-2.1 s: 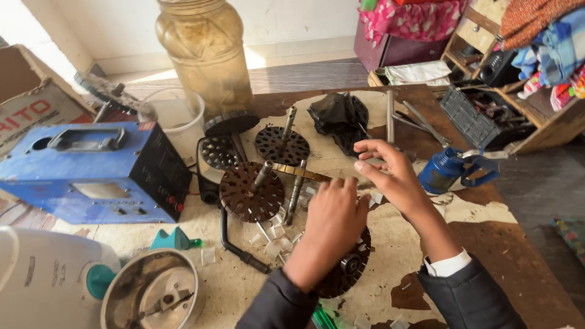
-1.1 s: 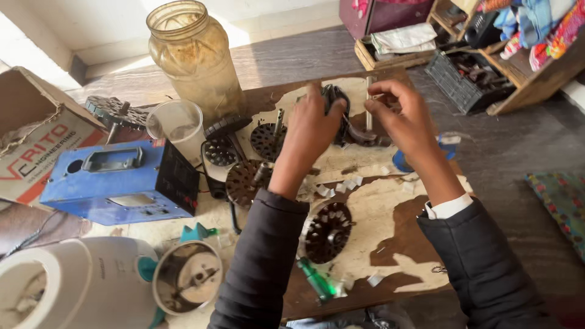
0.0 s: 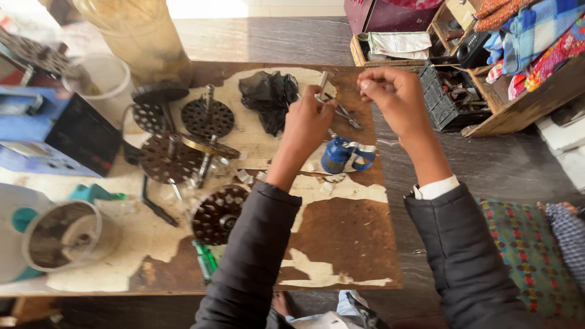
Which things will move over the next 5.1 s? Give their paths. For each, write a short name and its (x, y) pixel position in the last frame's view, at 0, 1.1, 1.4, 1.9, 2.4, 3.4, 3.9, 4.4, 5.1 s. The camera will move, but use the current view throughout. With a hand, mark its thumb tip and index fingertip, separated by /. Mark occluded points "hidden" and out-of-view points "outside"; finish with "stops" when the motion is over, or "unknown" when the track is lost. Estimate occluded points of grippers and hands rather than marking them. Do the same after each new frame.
left hand: (333, 102)/(320, 88) (383, 92)/(375, 91) (367, 85)/(354, 90) (359, 42)/(347, 51) outside outside outside outside outside
right hand: (366, 82)/(360, 79) (382, 82)/(377, 81) (374, 59)/(367, 55) (365, 23)/(360, 18) outside outside outside outside outside

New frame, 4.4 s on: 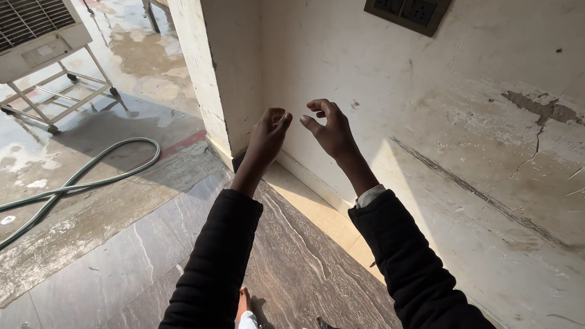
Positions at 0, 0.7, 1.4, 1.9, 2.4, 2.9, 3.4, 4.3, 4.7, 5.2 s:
left hand: (293, 107)/(285, 106) (346, 27)/(349, 12) (407, 3)/outside (413, 1)/outside (429, 12)/outside (428, 18)/outside (355, 49)/(355, 25) outside unknown
right hand: (302, 121)/(309, 109) (370, 32)/(394, 6) (418, 7)/outside (422, 8)/outside (443, 15)/outside (441, 14)/outside (361, 53)/(369, 37) outside unknown

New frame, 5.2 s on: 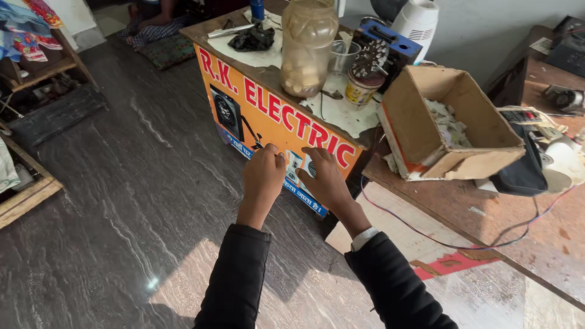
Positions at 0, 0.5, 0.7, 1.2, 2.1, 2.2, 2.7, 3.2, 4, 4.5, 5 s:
brown slotted fan stator with white inserts: hidden hidden hidden (311, 11) (311, 11) (311, 11) (311, 11) (311, 11) (299, 51) (281, 65) (276, 47)
left hand: (282, 153)/(276, 150) (233, 96)/(231, 95) (234, 78)/(232, 77) (236, 24)/(237, 25) (281, 15)/(287, 17) (287, 9)/(291, 12) outside/(311, 1) (326, 8)/(331, 11) (312, 40)/(319, 44) (266, 62)/(267, 72) (268, 43)/(266, 52)
right hand: (299, 175)/(304, 150) (238, 103)/(245, 85) (241, 84)/(249, 68) (245, 32)/(253, 21) (268, 17)/(281, 12) (270, 14)/(282, 11) (291, 23)/(301, 28) (300, 24)/(307, 31) (292, 63)/(286, 72) (272, 64)/(265, 66) (270, 41)/(267, 41)

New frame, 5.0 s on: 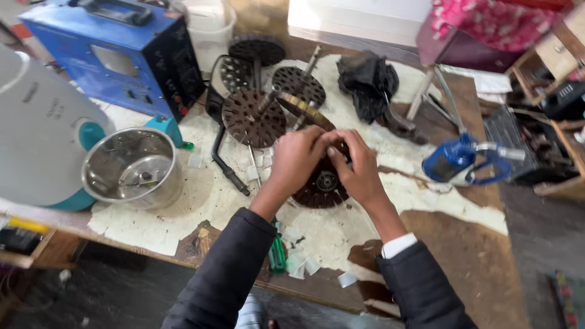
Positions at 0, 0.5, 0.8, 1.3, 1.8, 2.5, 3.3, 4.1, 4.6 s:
brown slotted fan stator with white inserts: (324, 175) (318, 170) (316, 168) (317, 169) (316, 168) (320, 160) (320, 157) (345, 164) (337, 156)
left hand: (328, 140)/(323, 140) (318, 142)/(316, 128) (314, 139)/(312, 128) (320, 139)/(308, 129) (315, 144)/(300, 129) (331, 140)/(319, 129) (324, 140)/(318, 125) (354, 136)/(344, 129) (348, 135)/(324, 120)
right hand: (331, 152)/(332, 141) (322, 147)/(326, 130) (321, 146)/(321, 128) (313, 146)/(315, 130) (324, 156)/(323, 143) (335, 141)/(333, 128) (331, 138)/(330, 121) (362, 146)/(357, 125) (353, 141)/(353, 122)

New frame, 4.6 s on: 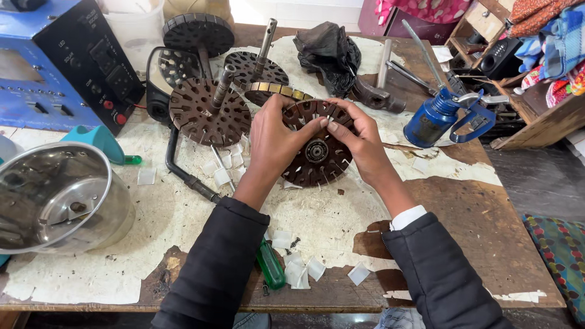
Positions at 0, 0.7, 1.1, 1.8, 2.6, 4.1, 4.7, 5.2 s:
brown slotted fan stator with white inserts: (315, 144) (312, 144) (312, 144) (309, 145) (313, 144) (312, 148) (312, 157) (313, 157)
left hand: (322, 119)/(293, 108) (319, 121)/(286, 119) (307, 105)/(288, 111) (284, 98)/(280, 121) (289, 98)/(292, 119) (300, 109)/(306, 124) (305, 107)/(292, 137) (305, 109)/(305, 131)
right hand: (329, 124)/(325, 104) (325, 123)/(321, 109) (325, 120)/(325, 113) (329, 139)/(322, 126) (330, 118)/(329, 127) (351, 114)/(329, 112) (335, 131)/(325, 121) (335, 132)/(329, 120)

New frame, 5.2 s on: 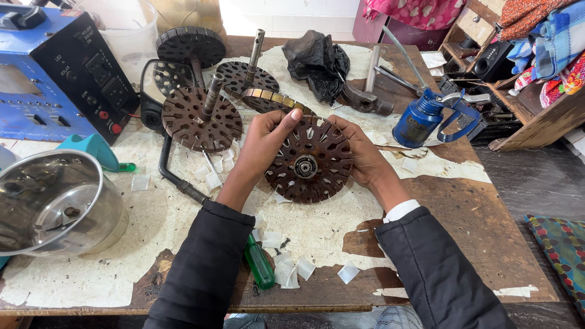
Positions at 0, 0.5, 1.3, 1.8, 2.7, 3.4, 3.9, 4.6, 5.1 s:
left hand: (298, 112)/(299, 135) (302, 121)/(298, 135) (318, 133)/(298, 133) (289, 113)/(290, 133) (295, 113)/(291, 132) (306, 130)/(288, 127) (285, 102)/(292, 122) (264, 91)/(297, 117) (273, 94)/(301, 119)
right hand: (330, 134)/(323, 123) (321, 131)/(314, 127) (331, 128)/(317, 120) (335, 130)/(323, 124) (326, 136)/(319, 138) (340, 109)/(320, 115) (313, 132)/(311, 118) stops

